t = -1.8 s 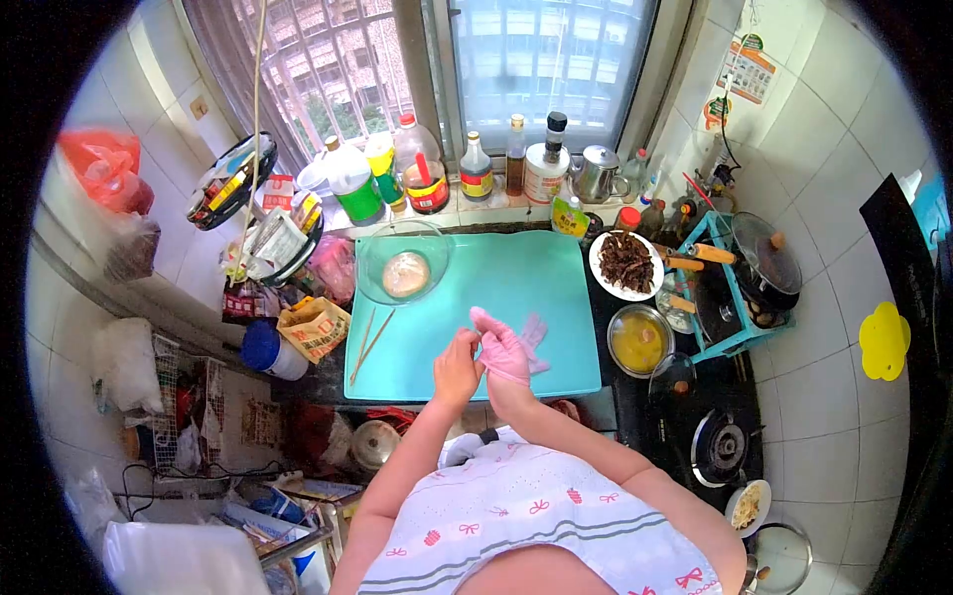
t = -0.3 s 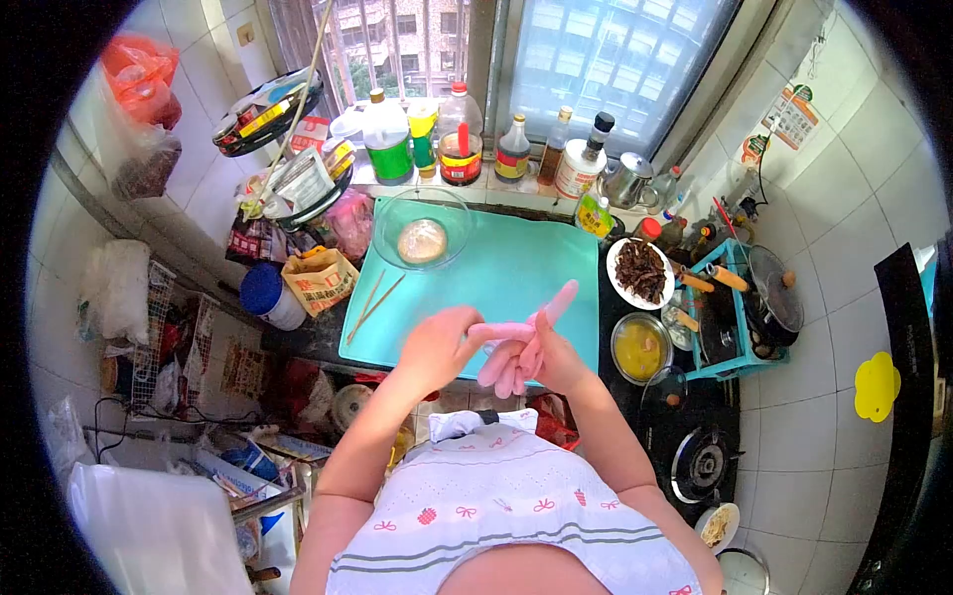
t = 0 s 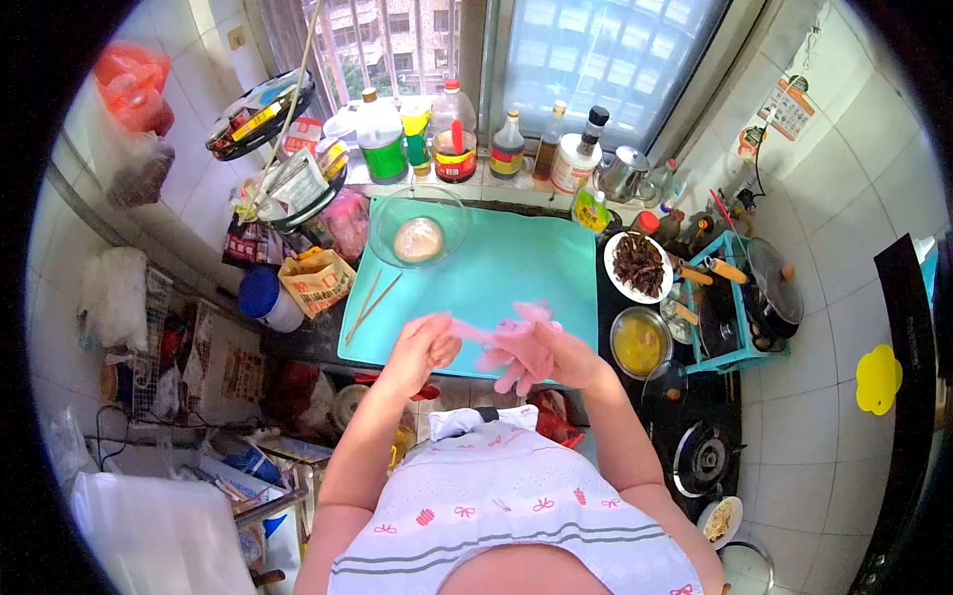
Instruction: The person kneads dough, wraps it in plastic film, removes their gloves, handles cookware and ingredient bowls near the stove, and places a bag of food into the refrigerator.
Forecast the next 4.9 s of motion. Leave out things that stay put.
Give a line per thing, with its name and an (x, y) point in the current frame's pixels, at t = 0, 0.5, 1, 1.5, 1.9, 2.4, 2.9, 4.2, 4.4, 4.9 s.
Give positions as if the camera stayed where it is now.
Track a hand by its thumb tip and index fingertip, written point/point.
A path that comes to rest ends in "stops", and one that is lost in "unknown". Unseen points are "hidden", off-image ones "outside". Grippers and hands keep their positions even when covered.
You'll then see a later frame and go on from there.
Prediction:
pink rubber glove: (518, 347) (525, 331) (514, 332) (506, 328) (498, 328) (477, 374) (558, 270) (549, 311) stops
left hand: (439, 316)/(444, 338) (459, 338)/(455, 366) (480, 358)/(472, 364) (496, 361)/(489, 366) (454, 316)/(465, 326) (435, 346)/(438, 353) (431, 358)/(434, 354) (558, 555)/(562, 550) (553, 594)/(556, 592) outside
right hand: (551, 315)/(493, 328) (565, 294)/(515, 296) (537, 340)/(503, 309) (538, 357)/(504, 300) (538, 353)/(509, 319) (527, 383)/(519, 364) (542, 299)/(538, 278) outside/(553, 591) outside outside

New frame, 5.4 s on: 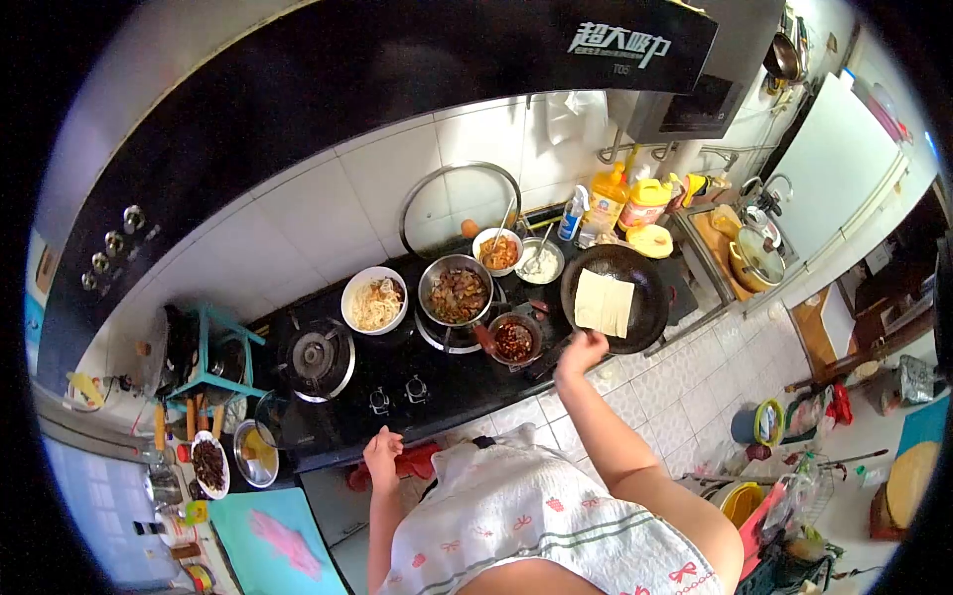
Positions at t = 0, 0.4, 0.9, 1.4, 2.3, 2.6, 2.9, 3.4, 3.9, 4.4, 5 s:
black wok: (614, 297) (613, 297) (622, 300) (638, 361) (274, 371) (276, 353) (289, 343) stops
beige paper towel: (603, 302) (603, 302) (609, 309) (625, 374) (280, 388) (278, 368) (296, 357) stops
white bowl of pale shredded food: (374, 300) (374, 300) (374, 300) (374, 300) (374, 300) (374, 300) (374, 300) (377, 298) (374, 275) (542, 261) (605, 299)
left hand: (382, 427)/(397, 438) (390, 398)/(401, 399) (436, 429)/(448, 426) (525, 446)/(535, 443) (353, 547)/(358, 538) (319, 541)/(324, 534) (320, 491)/(329, 486) (329, 500)/(341, 497) (339, 488)/(350, 482) (423, 456)/(432, 450) (518, 413)/(523, 410)
right hand: (581, 330)/(594, 331) (564, 339)/(565, 348) (603, 348)/(610, 355) (688, 464)/(686, 455) (336, 435)/(341, 432) (319, 422)/(324, 421) (355, 360)/(357, 383) (389, 316)/(393, 313) (392, 288)/(408, 285) (565, 291)/(558, 291) (617, 317)/(611, 316)

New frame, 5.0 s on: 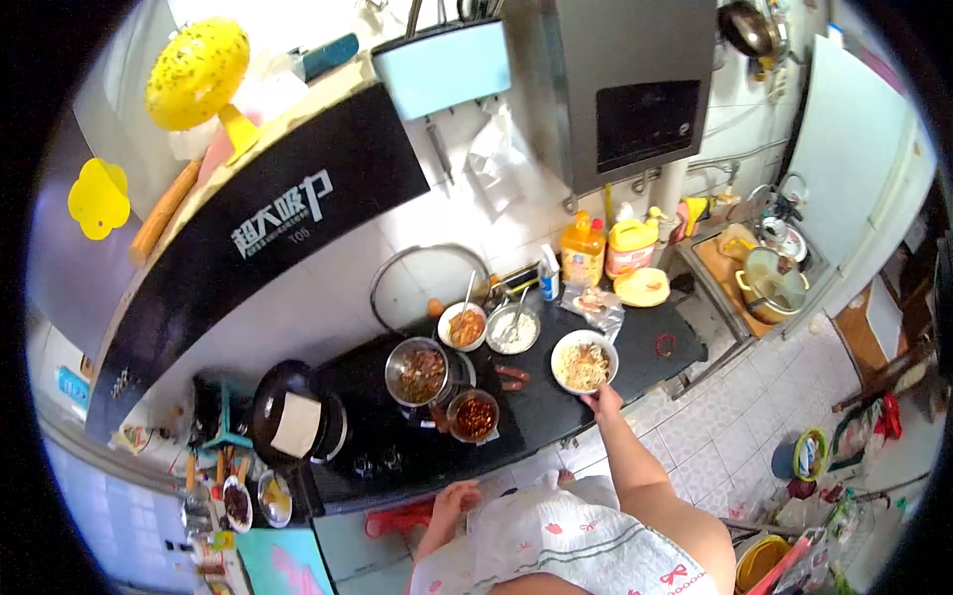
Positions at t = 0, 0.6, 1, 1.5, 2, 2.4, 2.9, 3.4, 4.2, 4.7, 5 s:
white bowl of pale shredded food: (584, 363) (580, 338) (580, 338) (580, 338) (580, 338) (580, 338) (580, 338) (580, 338) (580, 338) (577, 340) (575, 349)
steel saucepan of meat: (417, 372) (417, 372) (418, 371) (442, 360) (548, 392) (544, 397) (524, 387) stops
glass bowl of chili oil: (474, 415) (474, 415) (472, 415) (533, 424) (653, 406) (635, 407) (586, 390) (579, 392) (626, 375) (624, 324) (577, 299)
left hand: (465, 487)/(475, 484) (436, 449)/(434, 444) (449, 411)/(439, 420) (450, 424)/(442, 421) (562, 445)/(553, 444) (563, 443)/(549, 443) (547, 446)/(529, 445) (539, 476)/(539, 470) (578, 407)/(579, 403) (575, 363)/(568, 368) (572, 375)/(570, 375)
right hand: (598, 380)/(594, 379) (526, 393)/(520, 397) (493, 412)/(491, 414) (556, 436)/(545, 440) (672, 413)/(662, 417) (656, 412)/(646, 414) (607, 395)/(600, 399) (603, 398)/(601, 401) (650, 380)/(643, 385) (646, 325)/(639, 335) (597, 298)/(593, 307)

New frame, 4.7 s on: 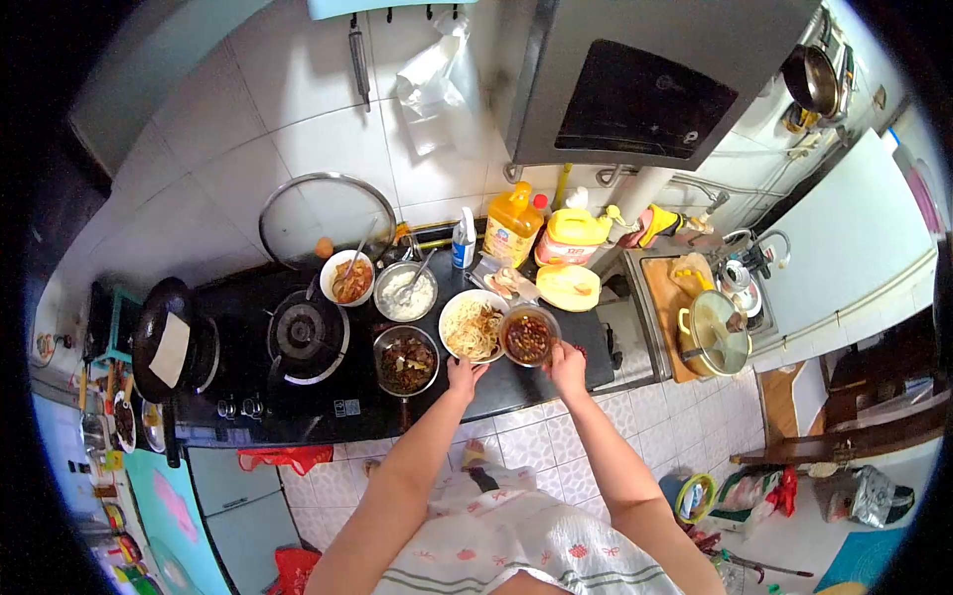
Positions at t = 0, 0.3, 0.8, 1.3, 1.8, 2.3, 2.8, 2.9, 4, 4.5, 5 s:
white bowl of pale shredded food: (474, 327) (467, 339) (469, 352) (466, 346) (459, 328) stops
glass bowl of chili oil: (529, 335) (486, 283) (463, 286) (458, 274) stops
small white bowl of orange food with spoon: (348, 278) (348, 278) (348, 278) (348, 278) (348, 278) (349, 278) (408, 335) (427, 355) (446, 393) stops
red bead bracelet: (575, 359) (575, 359) (575, 359) (575, 359) (575, 359) (575, 359) (575, 359) (575, 359) (575, 359) (575, 359) (558, 377)
left hand: (465, 351)/(458, 352) (458, 365)/(458, 362) (466, 381)/(456, 378) (462, 374)/(459, 369) (467, 369)/(471, 367) (362, 473)/(371, 466) (358, 465)/(366, 457) (361, 461)/(369, 454) (407, 461)/(415, 456) (537, 423)/(542, 422) (562, 388)/(561, 383)
right hand: (556, 341)/(544, 349) (511, 288)/(503, 296) (483, 288)/(479, 295) (485, 283)/(479, 285) (448, 331)/(444, 321) (363, 280)/(374, 288) (442, 335)/(445, 342) (460, 356)/(461, 365) (686, 403)/(674, 396) unknown

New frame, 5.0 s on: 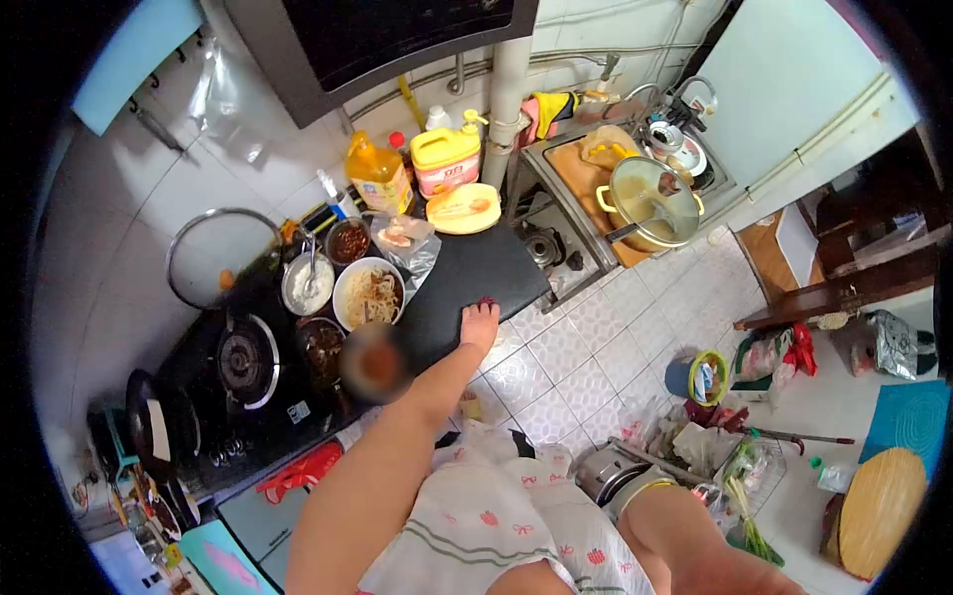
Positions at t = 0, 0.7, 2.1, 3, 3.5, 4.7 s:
beige paper towel: (158, 430) (158, 430) (158, 445) (176, 431) (271, 519) (338, 546)
left hand: (491, 316)/(490, 310) (449, 374)/(447, 369) (289, 568)/(288, 565) (247, 535)/(246, 528) (232, 565)/(222, 541) (300, 587)/(306, 592)

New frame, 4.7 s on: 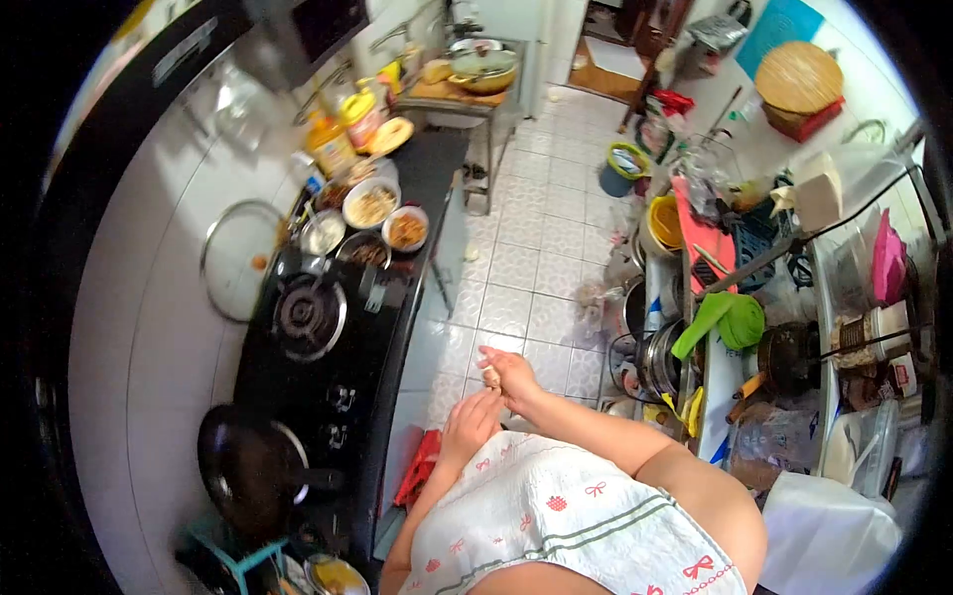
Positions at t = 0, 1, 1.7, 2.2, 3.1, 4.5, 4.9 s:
beige paper towel: (491, 379) hidden (643, 82) hidden hidden hidden hidden
yellow pot with glass lid: (482, 67) (482, 67) (482, 67) (482, 67) (481, 69) (434, 152) (427, 141)
left hand: (493, 416)/(501, 402) (579, 166)/(583, 162) (579, 82)/(579, 84) (559, 66)/(558, 62) (450, 82)/(449, 90) (417, 210)/(418, 214) (404, 175)/(405, 180)
right hand: (490, 351)/(479, 352) (632, 132)/(631, 145) (646, 102)/(649, 106) (599, 105)/(600, 110) (504, 56)/(507, 61) (440, 109)/(442, 114) (444, 110)/(447, 117)

